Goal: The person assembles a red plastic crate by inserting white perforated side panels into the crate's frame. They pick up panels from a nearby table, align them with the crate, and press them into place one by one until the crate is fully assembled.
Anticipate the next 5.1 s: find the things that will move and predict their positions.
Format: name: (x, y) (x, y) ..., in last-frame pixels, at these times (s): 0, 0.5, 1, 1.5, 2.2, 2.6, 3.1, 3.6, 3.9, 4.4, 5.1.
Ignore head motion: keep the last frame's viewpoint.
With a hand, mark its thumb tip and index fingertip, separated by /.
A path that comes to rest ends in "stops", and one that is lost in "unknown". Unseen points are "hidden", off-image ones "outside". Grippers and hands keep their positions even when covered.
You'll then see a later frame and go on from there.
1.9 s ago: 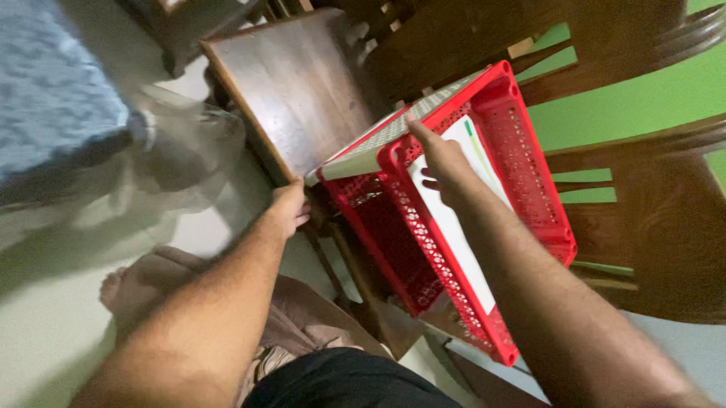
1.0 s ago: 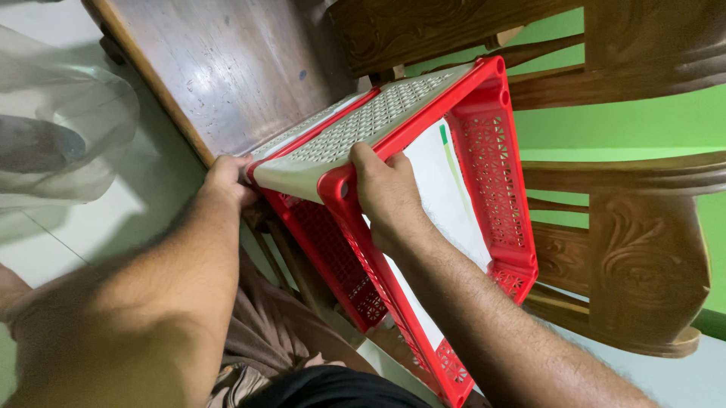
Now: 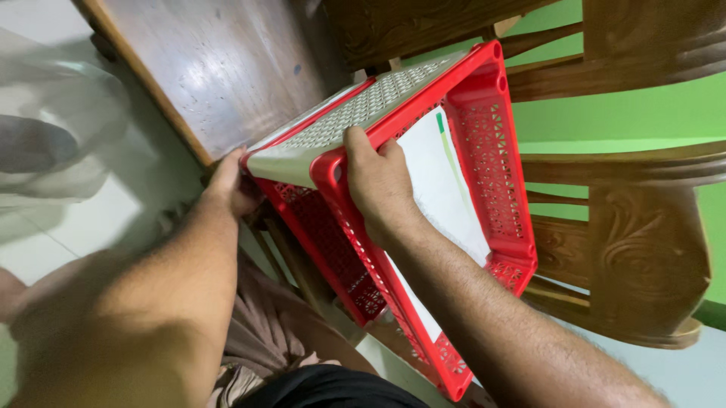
red and white tiered plastic rack: (406, 211) (345, 242) stops
left hand: (244, 144)/(265, 151) (138, 147)/(150, 157) outside unknown
right hand: (354, 134)/(346, 148) (314, 106)/(396, 66) outside outside unknown

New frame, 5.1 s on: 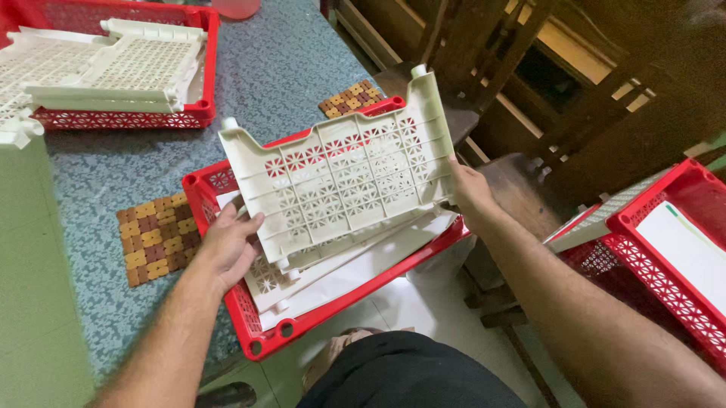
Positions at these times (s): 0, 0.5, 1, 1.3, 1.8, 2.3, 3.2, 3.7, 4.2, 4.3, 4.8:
white perforated side panel: (344, 176) (430, 146) (531, 168) (608, 189) outside outside outside outside outside outside outside
left hand: (262, 215)/(261, 194) (345, 150)/(350, 130) (528, 157)/(527, 159) (599, 130)/(591, 144) outside (680, 244)/(670, 228) (643, 248)/(652, 235) (640, 252)/(643, 235) (628, 249)/(630, 236) (628, 248)/(632, 236) (631, 243)/(636, 233)
right hand: (451, 160)/(444, 170) (528, 200)/(505, 200) (590, 276)/(563, 272) (690, 302)/(701, 267) outside outside outside outside outside outside outside

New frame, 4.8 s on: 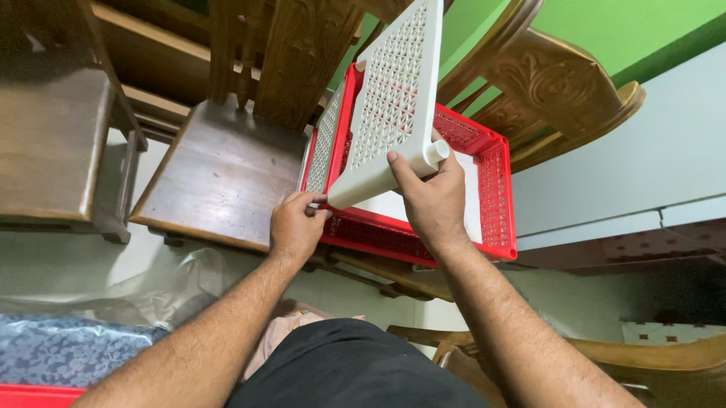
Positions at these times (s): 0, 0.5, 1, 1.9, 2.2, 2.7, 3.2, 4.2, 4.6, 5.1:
white perforated side panel: (392, 100) (382, 87) (378, 87) (371, 83) (375, 82) (375, 82) (375, 82) (338, 107) (332, 110) (326, 110)
left hand: (326, 212)/(323, 198) (330, 212)/(325, 197) (348, 213)/(329, 202) (350, 214)/(318, 178) (318, 200)/(309, 173) (282, 68)/(303, 103) (332, 68)/(340, 81) (332, 74)/(336, 84) stops
right hand: (394, 157)/(414, 123) (370, 154)/(407, 104) (356, 155)/(378, 137) (381, 188)/(402, 143) (420, 145)/(417, 129) (398, 102)/(395, 98) (362, 74)/(359, 62) (340, 75)/(339, 84) stops

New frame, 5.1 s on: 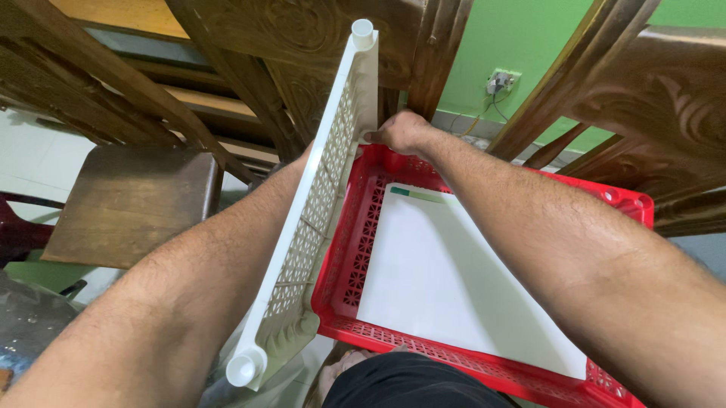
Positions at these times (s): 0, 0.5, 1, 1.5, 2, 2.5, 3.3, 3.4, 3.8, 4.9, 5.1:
left hand: (356, 138)/(362, 145) (348, 134)/(359, 138) (355, 144)/(362, 141) (326, 99)/(352, 128) (352, 92)/(354, 85) (344, 97)/(352, 88) (344, 95)/(350, 89) (344, 93)/(351, 89) (344, 91)/(348, 84) (345, 91)/(350, 87) (352, 68)/(356, 69)
right hand: (365, 139)/(378, 139) (365, 139)/(377, 140) (364, 142)/(379, 141) (393, 105)/(393, 114) outside outside outside outside outside outside outside

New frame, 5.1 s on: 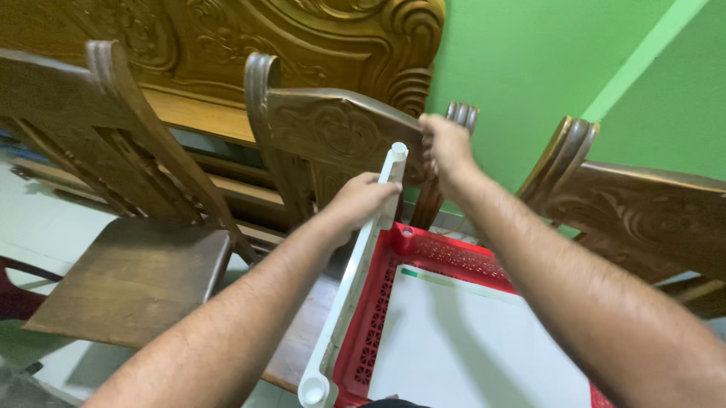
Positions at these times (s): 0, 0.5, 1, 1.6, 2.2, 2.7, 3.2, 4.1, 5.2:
left hand: (397, 181)/(395, 181) (393, 150)/(418, 193) (395, 162)/(417, 189) (406, 196)/(408, 201) (397, 221)/(413, 200) (396, 222)/(404, 197) (350, 259)/(354, 245) (347, 399)/(333, 376) (353, 397)/(329, 369)
right hand: (421, 116)/(422, 133) (411, 150)/(380, 187) (414, 157)/(380, 184) (398, 216)/(411, 219) (388, 229)/(389, 230) (391, 225)/(393, 233) (404, 251)/(406, 241) (353, 376)/(356, 375) (345, 376)/(349, 373)

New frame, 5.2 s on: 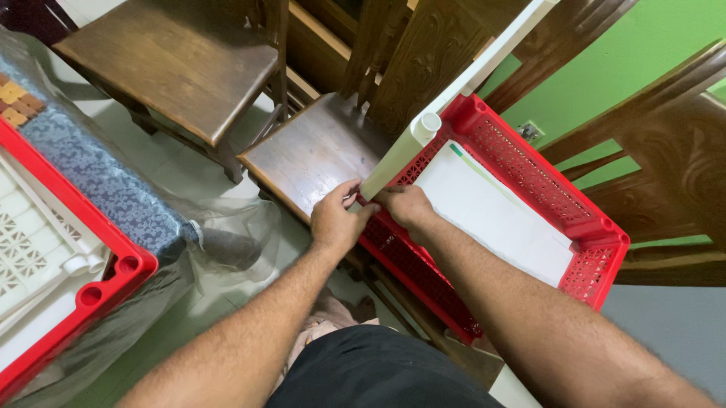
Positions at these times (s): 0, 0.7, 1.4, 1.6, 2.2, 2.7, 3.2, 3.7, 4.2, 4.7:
white perforated side panel: (454, 91) (451, 88) (437, 86) (444, 80) (441, 89) (435, 91) (444, 88) (445, 84) (443, 87) (446, 90)
left hand: (376, 211)/(360, 185) (362, 192)/(340, 194) (381, 222)/(356, 191) (359, 211)/(348, 185) (377, 184)/(369, 183) (381, 191)/(373, 187) (380, 187)/(376, 177) (377, 185)/(375, 176) (377, 184)/(375, 177) (390, 186)/(380, 167)
right hand: (374, 193)/(372, 198) (362, 189)/(355, 199) (361, 194)/(361, 203) (383, 188)/(380, 200) outside/(492, 7) (401, 21)/(443, 57) (427, 13)/(463, 49) outside/(457, 24) (419, 16)/(455, 51) (387, 84)/(386, 89)

